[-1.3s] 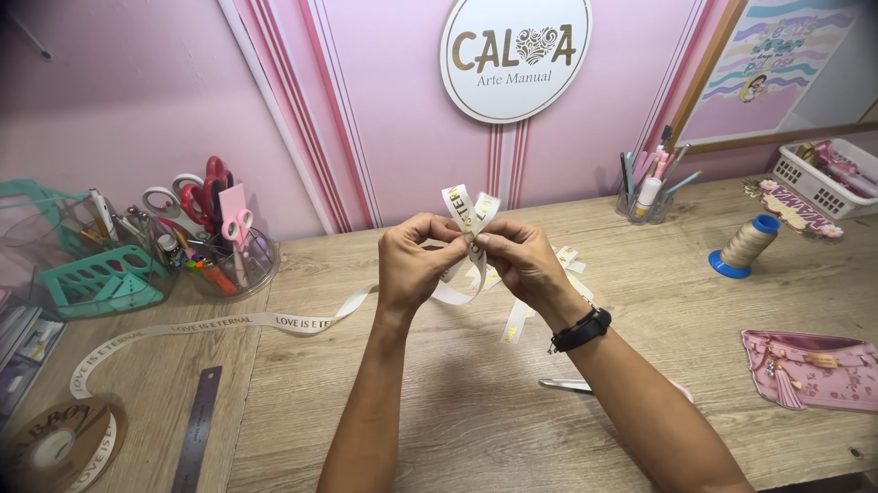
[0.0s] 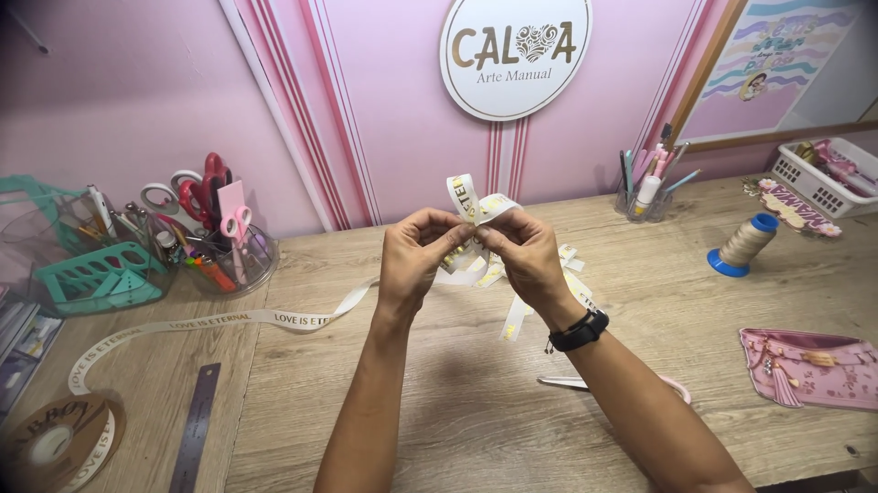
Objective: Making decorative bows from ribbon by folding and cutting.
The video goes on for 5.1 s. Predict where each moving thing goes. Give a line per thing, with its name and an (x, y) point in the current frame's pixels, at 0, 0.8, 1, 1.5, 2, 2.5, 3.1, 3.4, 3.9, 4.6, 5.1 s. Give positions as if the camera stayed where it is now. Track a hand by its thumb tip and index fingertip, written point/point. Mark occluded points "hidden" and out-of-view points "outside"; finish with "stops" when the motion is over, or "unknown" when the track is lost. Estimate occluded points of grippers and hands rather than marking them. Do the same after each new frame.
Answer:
white printed ribbon loop: (472, 226) (480, 239) (478, 255) (467, 266) (446, 266) (450, 278) (452, 277) (451, 275) (453, 280) (456, 272) (453, 257)
pink-handled scissors: (579, 383) (579, 383) (579, 383) (579, 383) (579, 383) (584, 380) (481, 329) (480, 332) (490, 333) (495, 400) (503, 403)
left hand: (478, 228)/(467, 222) (477, 258)/(467, 249) (468, 270)/(467, 260) (468, 276)/(466, 267) (445, 275)/(434, 269) (447, 285)/(445, 282) (450, 287)/(451, 280) (446, 285)/(448, 277) (447, 288)/(450, 280) (457, 273)/(444, 268) (463, 265)/(445, 252)
right hand: (473, 227)/(477, 217) (536, 191)/(482, 206) (522, 231)/(485, 226) (478, 272)/(475, 260) (600, 310)/(597, 314) (605, 380)/(620, 384) (511, 349)/(496, 313) (509, 351)/(493, 318) (513, 346)/(496, 323) (522, 405)/(505, 384) (617, 358)/(622, 336)

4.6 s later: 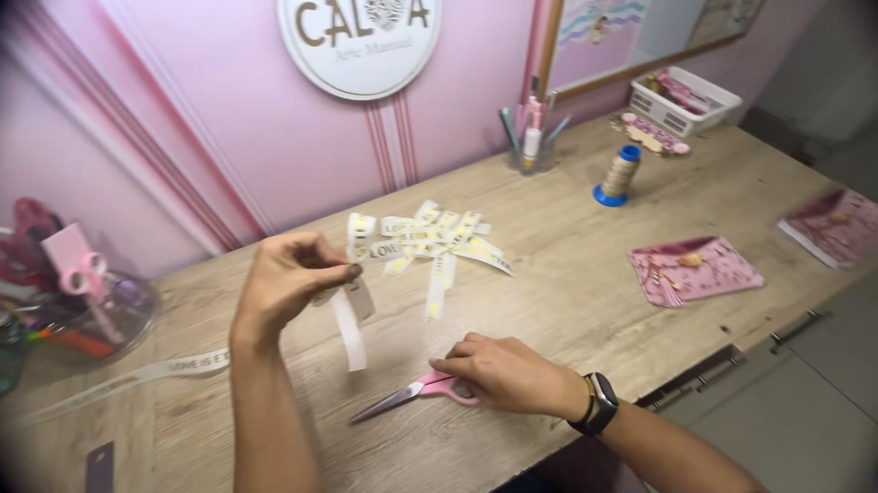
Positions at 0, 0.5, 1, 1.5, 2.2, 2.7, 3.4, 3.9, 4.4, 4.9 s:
white printed ribbon loop: (357, 271) (349, 257) (471, 277) (495, 309) (461, 271) (503, 299) (405, 292) (251, 351) (190, 429) (166, 462)
pink-handled scissors: (425, 389) (436, 388) (436, 388) (436, 388) (436, 388) (436, 388) (436, 388) (436, 388) (436, 388) (475, 392)
beige thread spool with blue base: (617, 177) (617, 177) (617, 177) (617, 177) (617, 177) (617, 177) (625, 202) (637, 194) stops
left hand: (358, 272)/(343, 271) (362, 263)/(340, 254) (472, 298)/(458, 281) (497, 328)/(488, 312) (462, 287)/(448, 279) (497, 314)/(488, 300) (410, 301)/(398, 296) (263, 360)/(243, 366) (205, 447)/(190, 453) (181, 481)/(145, 456)
right hand: (457, 382)/(437, 367) (535, 310)/(536, 289) (505, 287)/(503, 283) (513, 300)/(513, 294) (508, 299)/(509, 289) (519, 307)/(515, 266) (610, 167)/(627, 167) (625, 163)/(646, 165) (551, 286)/(538, 284) (501, 387)/(485, 365)

